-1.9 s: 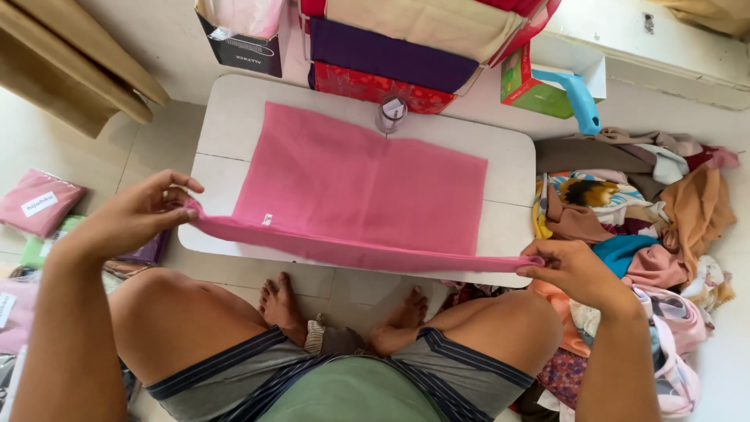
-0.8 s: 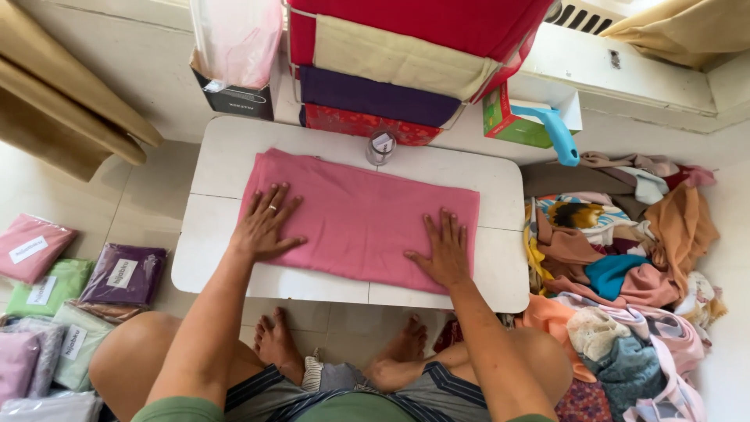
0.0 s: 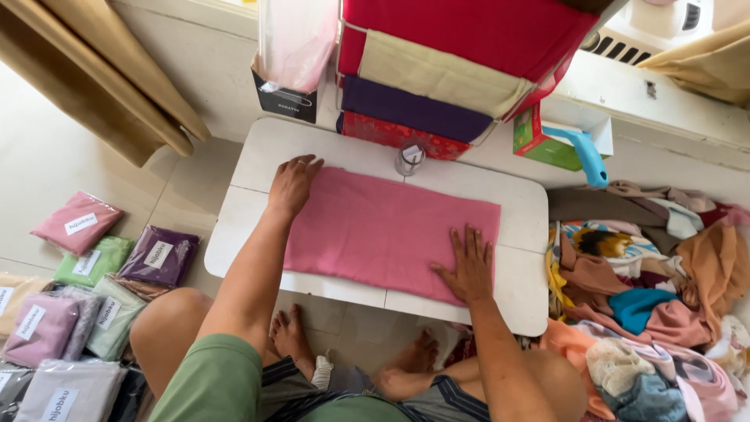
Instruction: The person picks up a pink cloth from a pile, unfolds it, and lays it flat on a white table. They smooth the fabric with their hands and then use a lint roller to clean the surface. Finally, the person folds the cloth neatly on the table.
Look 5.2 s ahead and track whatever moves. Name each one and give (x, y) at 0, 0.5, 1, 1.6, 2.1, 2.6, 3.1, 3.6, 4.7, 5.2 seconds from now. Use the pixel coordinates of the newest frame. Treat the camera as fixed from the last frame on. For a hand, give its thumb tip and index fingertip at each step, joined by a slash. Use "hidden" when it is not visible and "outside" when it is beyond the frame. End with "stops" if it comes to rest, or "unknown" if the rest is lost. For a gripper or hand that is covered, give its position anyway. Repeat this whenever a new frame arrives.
blue lint roller: (581, 147) (581, 147) (581, 147) (570, 153) (512, 248) (491, 208) (477, 287) (492, 233) (333, 253) (328, 257)
left hand: (304, 173)/(322, 161) (301, 174)/(304, 165) (321, 227)/(318, 190) (325, 276)/(325, 263) (326, 270)/(328, 257) (313, 257)/(316, 221) (313, 252)/(313, 226) (311, 249)/(313, 226) (269, 241)/(282, 216) (265, 236)/(275, 208)
right hand: (429, 267)/(452, 228) (427, 268)/(451, 230) (424, 264)/(449, 225) (564, 168)/(604, 148) (522, 281)/(533, 259) (495, 227)/(502, 211) (485, 299)/(491, 287) (498, 258)/(502, 240) (357, 260)/(338, 249) (352, 266)/(331, 253)

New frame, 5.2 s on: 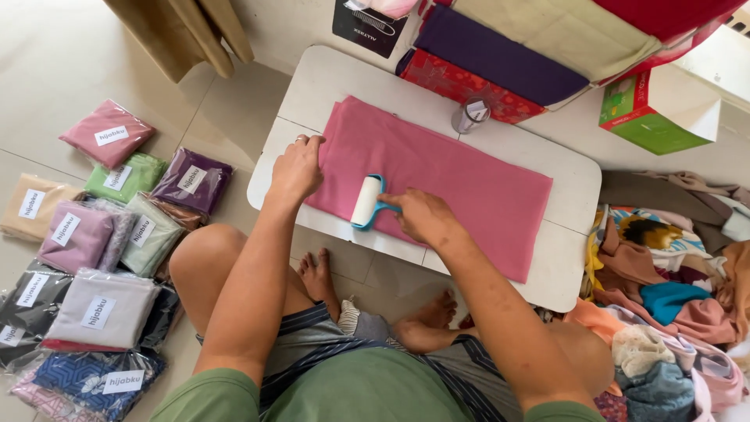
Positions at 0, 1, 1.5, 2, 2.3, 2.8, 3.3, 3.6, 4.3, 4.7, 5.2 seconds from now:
blue lint roller: (373, 203) (479, 215) (344, 151) (340, 151) (371, 151) (334, 116) (370, 127) (347, 118) (546, 222) (515, 237) (518, 231)
left hand: (309, 170)/(321, 142) (328, 195)/(324, 176) (315, 197)/(319, 184) (309, 171)/(311, 169) (308, 167)/(309, 166) (319, 171)/(320, 174) (351, 197)/(351, 176) (348, 202)/(343, 174) (336, 205)/(325, 147) (346, 213)/(344, 154) (341, 216)/(336, 152)
right hand: (400, 215)/(378, 199) (498, 225)/(489, 213) (361, 162)/(348, 148) (359, 163)/(348, 149) (395, 168)/(384, 151) (352, 127)/(345, 116) (388, 133)/(379, 123) (367, 126)/(358, 116) (569, 234)/(559, 219) (513, 264)/(523, 245) (525, 250)/(527, 238)

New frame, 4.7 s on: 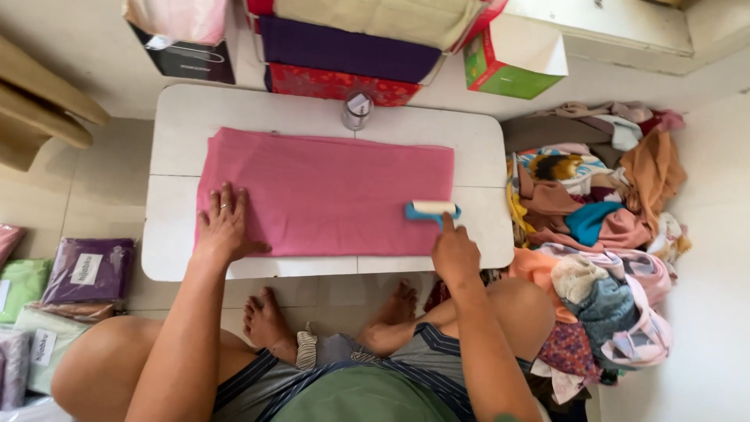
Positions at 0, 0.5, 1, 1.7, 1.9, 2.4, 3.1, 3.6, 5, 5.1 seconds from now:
blue lint roller: (435, 212) (437, 205) (442, 171) (445, 262) (436, 238) (287, 225) (255, 229) (252, 244) (254, 185) (294, 188)
left hand: (265, 247)/(241, 190) (262, 252)/(233, 190) (266, 251)/(230, 193) (250, 249)/(217, 196) (239, 250)/(218, 198) (207, 224)/(194, 190) (202, 222)/(202, 188) (224, 220)/(225, 199) (217, 228)/(197, 188) (217, 228)/(201, 190)
right hand: (440, 239)/(445, 217) (447, 221)/(448, 209) (451, 185)/(455, 172) (468, 279)/(458, 260) (464, 251)/(446, 231) (314, 229)/(293, 218) (287, 235)/(261, 220) (285, 254)/(261, 237) (287, 198)/(269, 181) (323, 196)/(311, 181)

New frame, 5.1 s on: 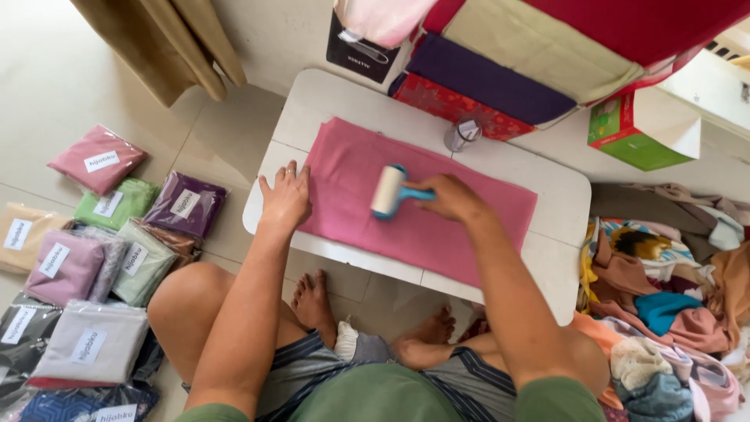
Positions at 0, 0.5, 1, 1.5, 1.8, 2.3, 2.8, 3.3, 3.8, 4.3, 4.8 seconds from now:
blue lint roller: (394, 192) (329, 167) (397, 163) (339, 135) (400, 180) (342, 164) (532, 221) (508, 250) (519, 245) (513, 256) (356, 188)
left hand: (306, 205)/(304, 167) (308, 185)/(306, 163) (341, 204)/(317, 159) (326, 197)/(312, 160) (325, 174)/(335, 138) (307, 201)/(335, 137) (310, 204)/(341, 134) (309, 222)/(345, 154) (314, 217)/(336, 151) (304, 218)/(326, 153) (294, 219)/(317, 152)
right hand: (419, 209)/(410, 191) (351, 185)/(338, 163) (418, 170)/(406, 156) (360, 142)/(347, 126) (420, 193)/(410, 178) (361, 179)/(351, 162) (558, 234)/(548, 221) (508, 277)/(518, 258) (523, 272)/(530, 252) (539, 274)/(525, 253) (382, 204)/(366, 186)

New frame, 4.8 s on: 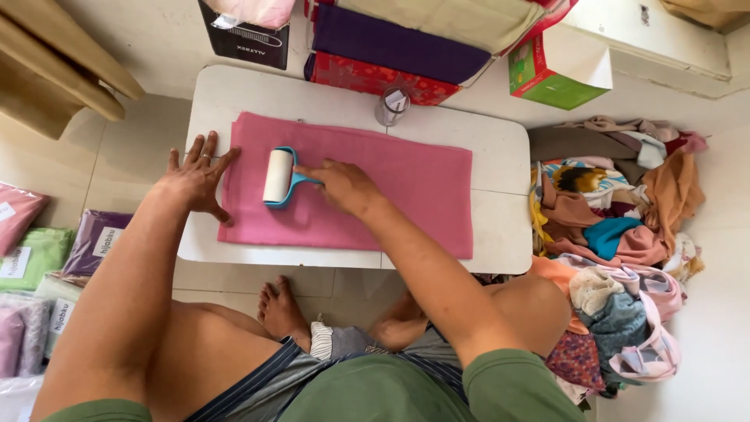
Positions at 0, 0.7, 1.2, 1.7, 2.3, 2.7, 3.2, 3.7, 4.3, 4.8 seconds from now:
blue lint roller: (285, 177) (465, 205) (281, 165) (397, 201) (408, 228) (243, 220) (390, 230) (522, 168) (593, 81) (593, 81)
left hand: (229, 225)/(237, 147) (228, 225)/(236, 146) (223, 226)/(233, 147) (220, 224)/(234, 147) (216, 221)/(230, 141) (198, 175)/(213, 132) (231, 212)/(258, 152) (244, 171)/(246, 124) (260, 133)/(281, 103) (267, 137)/(281, 122)
right hand: (317, 188)/(296, 172) (494, 216)/(480, 200) (313, 180)/(292, 160) (427, 213)/(408, 195) (438, 238)/(422, 224) (272, 227)/(246, 212) (420, 243)/(402, 225) (538, 207)/(541, 178) (565, 89)/(622, 35) (445, 161)/(444, 133)

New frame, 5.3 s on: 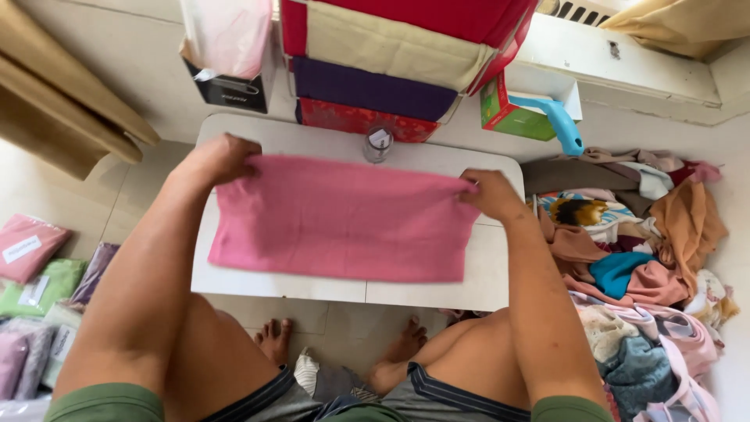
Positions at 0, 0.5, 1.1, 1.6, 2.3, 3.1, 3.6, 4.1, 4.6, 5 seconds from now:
pink cloth: (346, 218) (362, 187) (344, 234) (341, 234) (344, 225) stops
blue lint roller: (552, 115) (552, 115) (552, 115) (552, 115) (552, 115) (552, 115) (484, 164) (387, 250) (429, 266) (466, 267)
left hand: (249, 173)/(257, 159) (245, 196)/(252, 181) (274, 224)/(275, 205) (251, 182)/(267, 159) (225, 165)/(237, 146) (253, 263)/(279, 199) (257, 272)/(258, 246) (266, 261)/(275, 219) (247, 269)/(251, 226) (238, 266)/(242, 248)
right hand: (463, 198)/(461, 188) (481, 226)/(474, 212) (436, 235)/(436, 218) (433, 217)/(438, 189) (435, 222)/(436, 190) (429, 235)/(426, 201) (500, 171)/(516, 150) (414, 255)/(404, 239) (461, 276)/(446, 259) (492, 275)/(478, 261)

